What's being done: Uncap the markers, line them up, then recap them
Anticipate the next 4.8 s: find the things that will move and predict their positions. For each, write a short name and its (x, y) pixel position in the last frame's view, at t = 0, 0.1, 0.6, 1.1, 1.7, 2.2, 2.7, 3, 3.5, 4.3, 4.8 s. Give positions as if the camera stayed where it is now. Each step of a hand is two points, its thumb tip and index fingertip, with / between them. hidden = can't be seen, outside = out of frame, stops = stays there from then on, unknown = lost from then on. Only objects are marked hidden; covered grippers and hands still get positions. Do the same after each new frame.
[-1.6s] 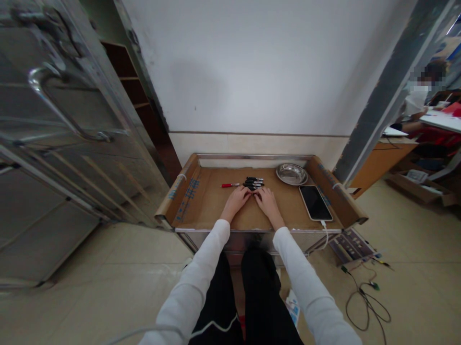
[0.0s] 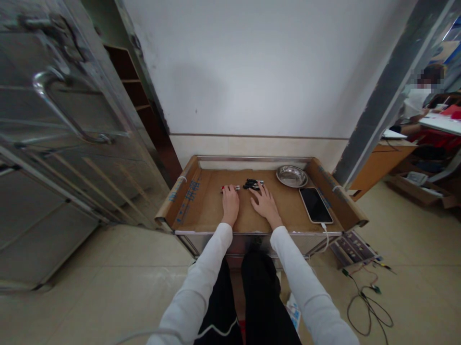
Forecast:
black and white marker: (252, 187) (252, 187) (254, 187) (253, 187) (253, 187) (253, 187) (253, 188) (255, 193) (254, 193) (234, 191) (234, 192)
left hand: (235, 190)/(235, 189) (237, 190)/(236, 189) (248, 194)/(251, 192) (251, 194)/(252, 194) (254, 194)/(256, 192) (253, 193)/(254, 191) (248, 191)/(251, 184) (252, 195)/(252, 190) (254, 195)/(253, 193) (239, 193)/(238, 190) (234, 194)/(234, 191)
right hand: (253, 199)/(250, 189) (253, 199)/(250, 189) (260, 195)/(256, 189) (261, 195)/(259, 194) (260, 194)/(257, 193) (261, 192)/(257, 191) (260, 191)/(259, 192) (265, 190)/(263, 190) (264, 191)/(260, 190) (257, 196)/(257, 183) (255, 197)/(253, 188)

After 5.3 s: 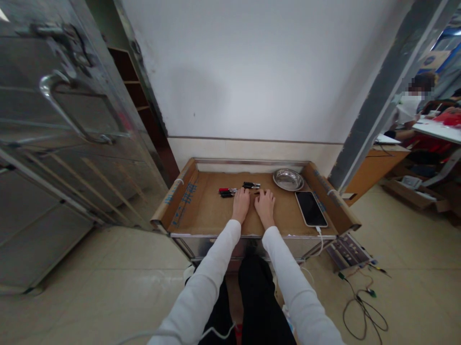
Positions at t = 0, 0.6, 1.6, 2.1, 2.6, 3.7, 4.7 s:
black and white marker: (251, 187) (250, 188) (253, 192) (253, 191) (230, 196) stops
left hand: (248, 194)/(249, 193) (250, 195)/(252, 192) (253, 196)/(254, 193) (252, 194)/(254, 191) (233, 198)/(233, 194) (247, 200)/(250, 199) (250, 195)/(255, 192)

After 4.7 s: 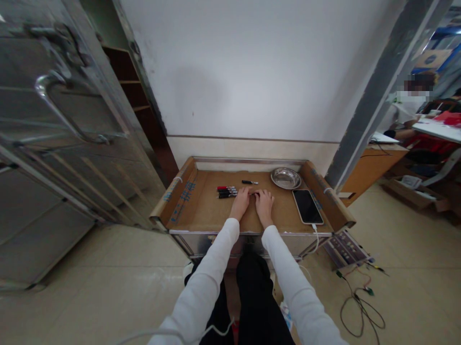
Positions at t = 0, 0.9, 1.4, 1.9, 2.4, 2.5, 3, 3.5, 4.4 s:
black and white marker: (250, 182) (250, 183) (250, 192) (247, 193) (229, 197) (228, 197) (226, 201) stops
left hand: (248, 194)/(252, 191) (252, 194)/(254, 185) (254, 197)/(255, 193) (247, 196)/(248, 193) (231, 198)/(231, 196) (232, 199)/(231, 196) (246, 203)/(252, 203) (245, 203)/(251, 204) (241, 207)/(246, 203)
right hand: (258, 194)/(255, 194) (254, 192)/(253, 191) (257, 194)/(254, 190) (255, 197)/(251, 189) (253, 201)/(253, 193) stops

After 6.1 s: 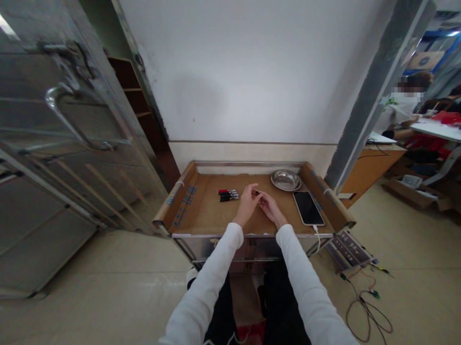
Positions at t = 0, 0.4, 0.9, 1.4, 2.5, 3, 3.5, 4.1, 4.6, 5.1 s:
left hand: (259, 195)/(258, 186) (252, 184)/(252, 181) (248, 183)/(247, 180) (249, 194)/(248, 194) (250, 204)/(254, 200) (250, 202)/(253, 199) (248, 200)/(247, 199) (250, 200)/(250, 201) (248, 202)/(249, 199) (230, 206)/(227, 199)
right hand: (261, 195)/(258, 193) (260, 194)/(258, 193) (258, 197)/(257, 193) (260, 196)/(261, 193) (254, 200)/(253, 199) (258, 197)/(258, 194) (256, 204)/(252, 198) stops

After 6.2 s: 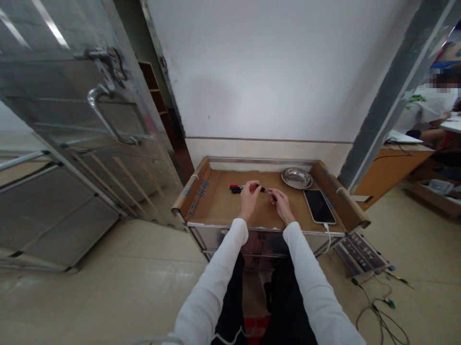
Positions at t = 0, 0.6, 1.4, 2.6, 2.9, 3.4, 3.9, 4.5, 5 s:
black and white marker: (237, 192) (237, 192) (237, 192) (237, 192) (241, 191) (248, 199) (256, 192) stops
left hand: (260, 187)/(258, 183) (256, 198)/(257, 197) (258, 200)/(260, 198) (257, 197)/(257, 198) (239, 196)/(240, 190) (243, 201)/(244, 199) (258, 189)/(255, 182) (249, 190)/(247, 188) (254, 196)/(256, 194)
right hand: (273, 191)/(268, 191) (270, 192)/(271, 190) (266, 197)/(261, 195) (271, 200)/(266, 197) (266, 202)/(259, 197) (262, 201)/(259, 194) (261, 200)/(259, 197) (265, 197)/(262, 195) (266, 196)/(263, 194)

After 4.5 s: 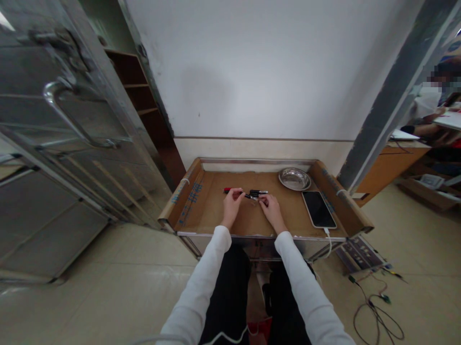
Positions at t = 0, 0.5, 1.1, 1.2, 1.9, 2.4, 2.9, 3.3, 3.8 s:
black and white marker: (228, 193) (228, 193) (228, 193) (228, 193) (234, 192) (234, 195) (254, 198) (247, 199) (254, 203)
left hand: (244, 193)/(242, 191) (250, 200)/(252, 197) (254, 204)/(255, 205) (254, 204)/(255, 204) (233, 196)/(233, 190) (229, 199)/(231, 196) (253, 196)/(249, 186) (239, 194)/(239, 192) (253, 205)/(251, 205)

